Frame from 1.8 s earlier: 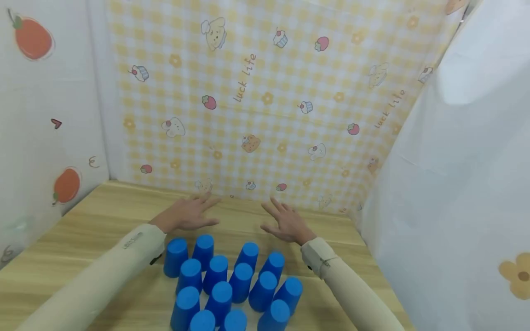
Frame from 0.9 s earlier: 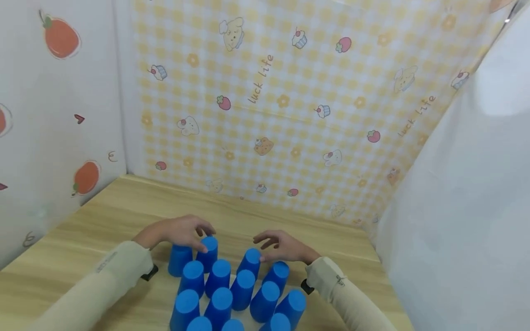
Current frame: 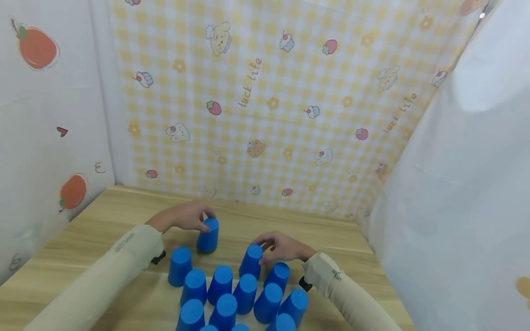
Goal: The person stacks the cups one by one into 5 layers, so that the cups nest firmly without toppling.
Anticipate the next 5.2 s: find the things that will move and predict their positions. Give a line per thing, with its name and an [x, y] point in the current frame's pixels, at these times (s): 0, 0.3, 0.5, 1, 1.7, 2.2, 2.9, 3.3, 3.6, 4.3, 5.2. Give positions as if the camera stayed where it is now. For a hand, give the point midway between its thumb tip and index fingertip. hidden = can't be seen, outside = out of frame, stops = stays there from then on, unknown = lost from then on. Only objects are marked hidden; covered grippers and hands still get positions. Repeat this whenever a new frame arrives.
blue plastic cup: [208, 236] [206, 222] [209, 217] [217, 214] stops
blue plastic cup: [251, 260] [247, 247] [247, 236] [244, 220] [237, 218] stops
blue plastic cup: [180, 267] [180, 267] [180, 267] [180, 267] [180, 267] [180, 267] [182, 265] [185, 259] [188, 244] [196, 220] [200, 212]
blue plastic cup: [278, 276] [278, 276] [278, 276] [278, 276] [278, 276] [278, 276] [278, 276] [278, 276] [278, 276] [277, 274] [269, 235]
left hand: [208, 226] [207, 213] [209, 209] [215, 204] [189, 225] [185, 237] [177, 257] [183, 251] [187, 237] [194, 212] [198, 204]
right hand: [249, 255] [247, 239] [246, 229] [243, 214] [237, 214] [241, 214] [272, 242] [281, 261] [281, 269] [279, 271] [270, 226]

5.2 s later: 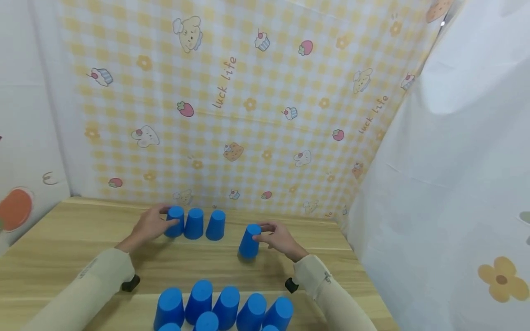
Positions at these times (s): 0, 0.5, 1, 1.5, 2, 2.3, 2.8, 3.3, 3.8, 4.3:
blue plastic cup: [250, 242] [243, 231] [239, 228] stops
left hand: [172, 213] [172, 214] [172, 217] [172, 218] [173, 219] [169, 223] [163, 226] [161, 236] [180, 251] [197, 272]
right hand: [251, 232] [244, 222] [240, 221] [238, 221] [239, 221] [241, 221] [242, 221] [247, 225] [240, 240] [236, 264]

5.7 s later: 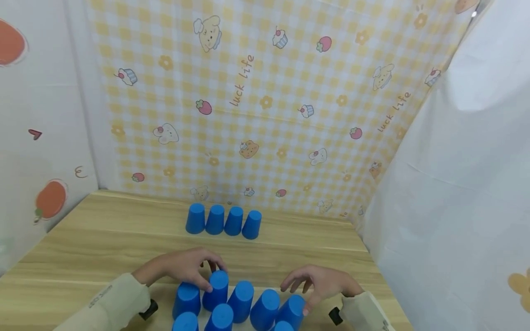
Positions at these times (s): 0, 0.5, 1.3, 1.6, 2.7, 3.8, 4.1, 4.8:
blue plastic cup: [216, 290] [217, 283] [218, 278] stops
blue plastic cup: [291, 312] [291, 312] [289, 291] [284, 275] [273, 235] [269, 229] stops
left hand: [216, 282] [218, 274] stops
right hand: [288, 301] [293, 306] [293, 284] [288, 267] [275, 227] [269, 223] stops

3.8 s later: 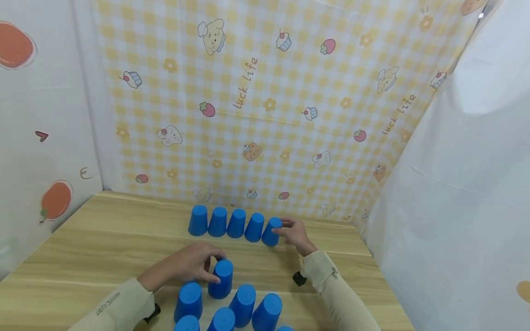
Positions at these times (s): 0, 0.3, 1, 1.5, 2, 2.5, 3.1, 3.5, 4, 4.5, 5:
blue plastic cup: [221, 279] [221, 279] [222, 278] [223, 276] [224, 263] [220, 247] [218, 225] [217, 219] [216, 210] [213, 202] [210, 201]
left hand: [220, 275] [220, 275] [221, 274] [222, 271] [220, 258] [216, 240] [213, 218] [211, 211] [210, 201] [208, 194] [206, 193]
right hand: [272, 226] [271, 225] [273, 225] [277, 226] [279, 224] [279, 226] [281, 228] [280, 230] [273, 235] [266, 246] [261, 251]

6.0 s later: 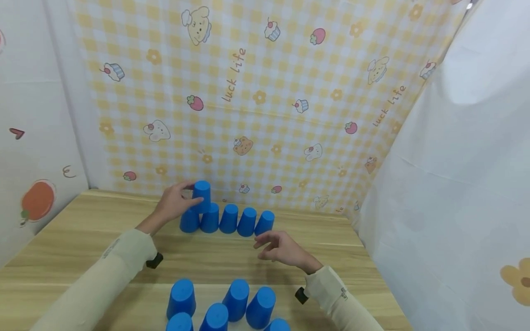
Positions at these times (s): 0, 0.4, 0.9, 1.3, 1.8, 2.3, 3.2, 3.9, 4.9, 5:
blue plastic cup: [181, 298] [181, 298] [181, 298] [181, 298] [181, 298] [181, 298] [181, 298] [181, 298] [196, 283] [198, 281]
left hand: [195, 191] [190, 195] [187, 206] [189, 217] [196, 242] [197, 260] [188, 277] [182, 285] [195, 271] [196, 270]
right hand: [252, 250] [250, 251] [248, 255] [247, 257] [246, 263] [242, 268] [239, 280] [239, 289] stops

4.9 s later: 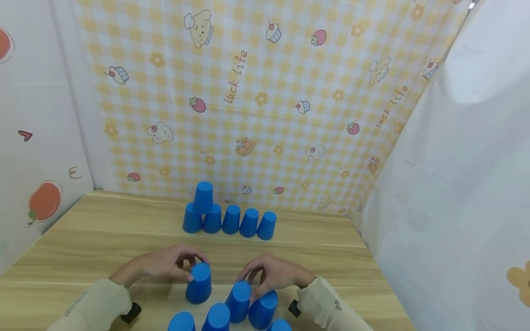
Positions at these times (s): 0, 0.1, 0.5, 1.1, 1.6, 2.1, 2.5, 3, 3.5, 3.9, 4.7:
blue plastic cup: [199, 283] [200, 281] [205, 275] [208, 266] [215, 247] [221, 226] [219, 214] [221, 208] [222, 203] [223, 200] [225, 199]
blue plastic cup: [238, 302] [238, 301] [239, 299] [238, 286] [240, 271] [245, 255] [245, 248] [248, 242] [251, 223] [250, 212] [246, 203]
left hand: [197, 271] [199, 269] [202, 264] [205, 259] [213, 239] [218, 221] [220, 209] [221, 202] [223, 197] [223, 195] [221, 192]
right hand: [240, 291] [240, 292] [240, 288] [241, 273] [243, 259] [249, 246] [250, 240] [253, 233] [255, 215] [251, 203] [247, 193]

